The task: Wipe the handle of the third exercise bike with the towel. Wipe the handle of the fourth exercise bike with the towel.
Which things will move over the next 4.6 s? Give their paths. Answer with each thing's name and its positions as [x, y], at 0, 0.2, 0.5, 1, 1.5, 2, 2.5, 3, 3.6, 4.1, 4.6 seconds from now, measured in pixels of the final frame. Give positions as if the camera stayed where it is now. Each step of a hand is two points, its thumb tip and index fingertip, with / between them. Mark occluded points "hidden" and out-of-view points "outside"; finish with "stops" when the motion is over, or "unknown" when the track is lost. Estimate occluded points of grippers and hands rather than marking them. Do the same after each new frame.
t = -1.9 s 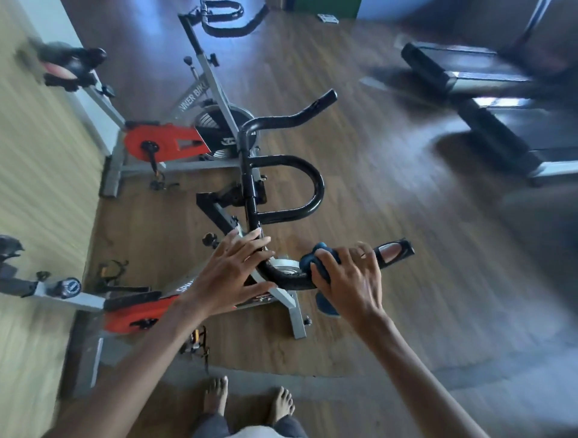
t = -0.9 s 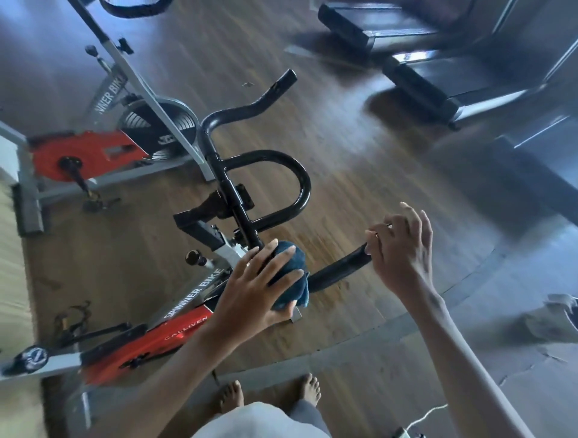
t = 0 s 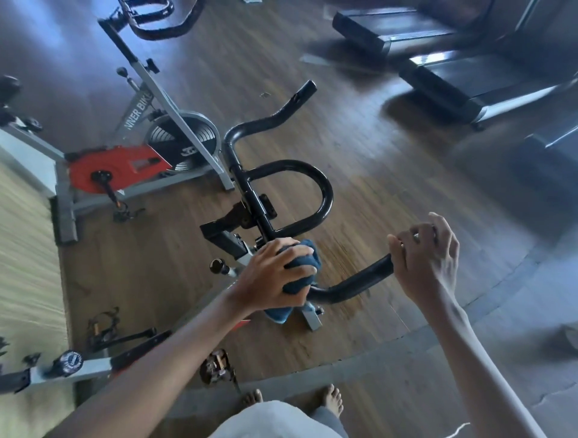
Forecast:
blue towel: [294, 278] [302, 275] [335, 283] [347, 289] [369, 283] [363, 291] [460, 304] [473, 222] [424, 136] [373, 111] [309, 94]
left hand: [307, 283]/[311, 266] [316, 282]/[315, 267] [364, 287]/[350, 267] [385, 285]/[360, 269] [407, 270]/[373, 255] [379, 276]/[354, 255] [484, 291]/[460, 276] [485, 207]/[466, 205] [427, 121]/[412, 125] [368, 97]/[354, 105] [300, 82]/[290, 94]
right hand: [397, 236]/[405, 244] [398, 232]/[407, 243] [402, 233]/[409, 245] [408, 235]/[406, 240] [444, 226]/[426, 221] [452, 250]/[444, 230] [512, 299]/[510, 297] [528, 226]/[527, 228] [458, 130]/[453, 131] [370, 90]/[360, 90] [291, 72]/[284, 80]

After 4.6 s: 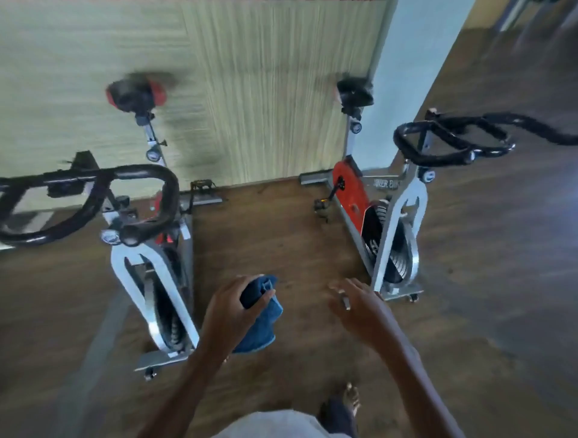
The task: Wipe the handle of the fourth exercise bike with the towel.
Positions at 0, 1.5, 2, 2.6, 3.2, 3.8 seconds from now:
blue towel: [258, 313] [160, 220] [158, 221] [170, 209] [173, 194] [184, 204]
left hand: [273, 293]/[266, 278] [157, 201]/[133, 211] [156, 202]/[141, 220] [153, 186]/[148, 210] [157, 176]/[152, 196] [145, 228]/[136, 246]
right hand: [326, 295]/[329, 290] [171, 186]/[170, 196] [172, 184]/[165, 196] [170, 175]/[163, 191] [151, 156]/[141, 170] [168, 200]/[134, 209]

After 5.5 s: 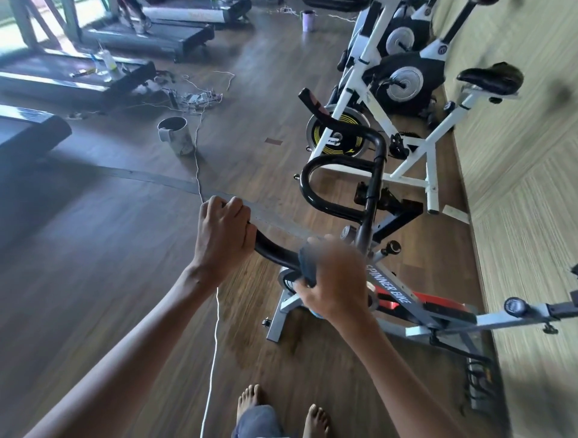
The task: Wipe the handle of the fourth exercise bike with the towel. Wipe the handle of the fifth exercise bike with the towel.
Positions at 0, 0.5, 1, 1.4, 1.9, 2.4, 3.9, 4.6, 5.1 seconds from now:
blue towel: [312, 275] [346, 263] [347, 259] [346, 257] [315, 275] [295, 264] hidden outside hidden
left hand: [243, 218]/[239, 227] [244, 220]/[240, 229] [245, 221]/[241, 228] [248, 221]/[243, 228] [240, 216]/[242, 208] [240, 225]/[232, 199] unknown
right hand: [296, 277]/[314, 242] [342, 251]/[346, 240] [340, 250]/[341, 240] [345, 240]/[344, 237] [301, 266]/[315, 248] [284, 249]/[294, 241] unknown

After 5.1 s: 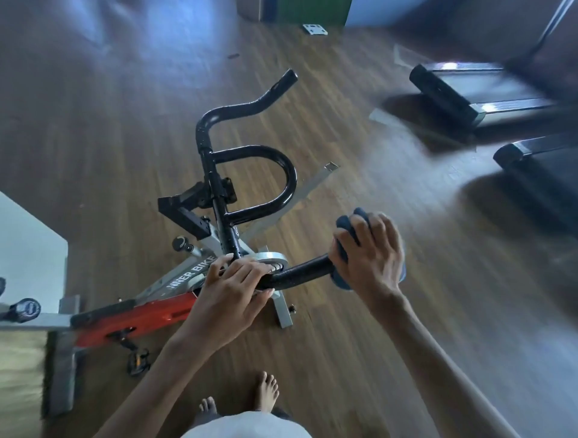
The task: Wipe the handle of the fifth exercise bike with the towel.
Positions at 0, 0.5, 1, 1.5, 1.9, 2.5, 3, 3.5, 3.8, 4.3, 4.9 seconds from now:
blue towel: [358, 248] [320, 268] [299, 272] [290, 288] [256, 281] [238, 261] [229, 251] [261, 281] [274, 285] [315, 318] [406, 327]
left hand: [270, 290]/[268, 269] [256, 288]/[257, 270] [235, 273]/[239, 246] [308, 286]/[297, 257] [263, 283]/[262, 261] [252, 256]/[254, 244] [241, 249]/[248, 239] [280, 289]/[277, 264] [308, 282]/[293, 259] [342, 320]/[335, 292] [422, 308]/[408, 298]
right hand: [340, 230]/[343, 233] [307, 245]/[309, 252] [301, 248]/[299, 255] [334, 229]/[333, 218] [326, 243]/[330, 240] [325, 244]/[331, 241] [323, 244]/[330, 239] [329, 246]/[331, 236] [349, 263]/[348, 250] [392, 352]/[402, 335] [490, 338]/[492, 326]

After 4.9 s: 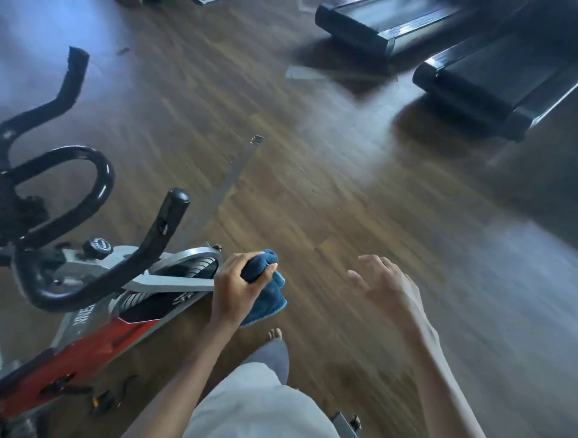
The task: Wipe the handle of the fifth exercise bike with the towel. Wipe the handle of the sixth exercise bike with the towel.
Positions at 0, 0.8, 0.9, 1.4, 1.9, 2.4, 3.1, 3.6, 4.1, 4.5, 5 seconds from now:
blue towel: [263, 288] [287, 130] [278, 117] [215, 89] [114, 83] [36, 66] [71, 26] [78, 48] [87, 73] [82, 89] [70, 105]
left hand: [273, 264]/[264, 257] [288, 115]/[278, 119] [277, 102]/[268, 108] [206, 75]/[198, 87] [98, 72]/[94, 86] [14, 63]/[14, 72] [42, 26]/[48, 17] [38, 50]/[46, 52] [47, 81]/[65, 81] [39, 99]/[50, 98] [33, 112]/[38, 111]
right hand: [351, 269]/[359, 255] [315, 116]/[314, 111] [304, 102]/[301, 97] [224, 71]/[213, 71] [102, 64]/[91, 68] [11, 77]/[2, 94] [40, 80]/[56, 119] [25, 80]/[50, 122] [15, 95]/[41, 129] [15, 98]/[41, 127] [7, 98]/[30, 119]

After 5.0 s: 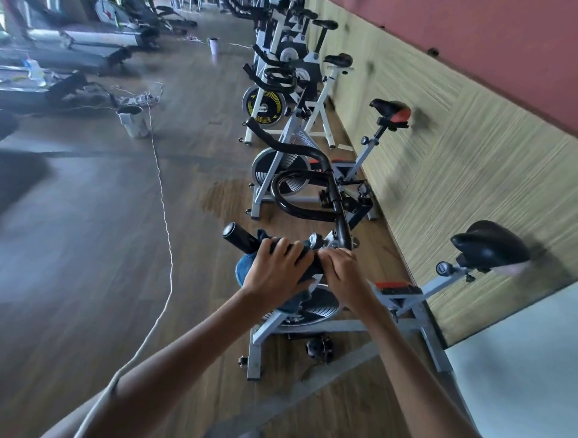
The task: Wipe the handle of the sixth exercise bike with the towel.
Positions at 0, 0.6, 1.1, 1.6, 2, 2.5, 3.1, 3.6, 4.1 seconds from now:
blue towel: [275, 274] [293, 297] [288, 300] [306, 288] [304, 269] [298, 273] [293, 270] [314, 263] [324, 264]
left hand: [312, 279]/[303, 252] [261, 232]/[255, 246] [252, 273]/[243, 257] [284, 252]/[285, 257] [283, 219]/[283, 228] [270, 243]/[271, 230] [264, 229]/[248, 243] [262, 228]/[249, 242] [263, 223]/[252, 241]
right hand: [320, 251]/[314, 260] [267, 265]/[277, 254] [277, 264]/[292, 258] [316, 228]/[329, 240] [322, 250]/[324, 248] [318, 245]/[318, 241] [300, 263]/[305, 251] [328, 255]/[332, 246] [337, 248]/[353, 227]

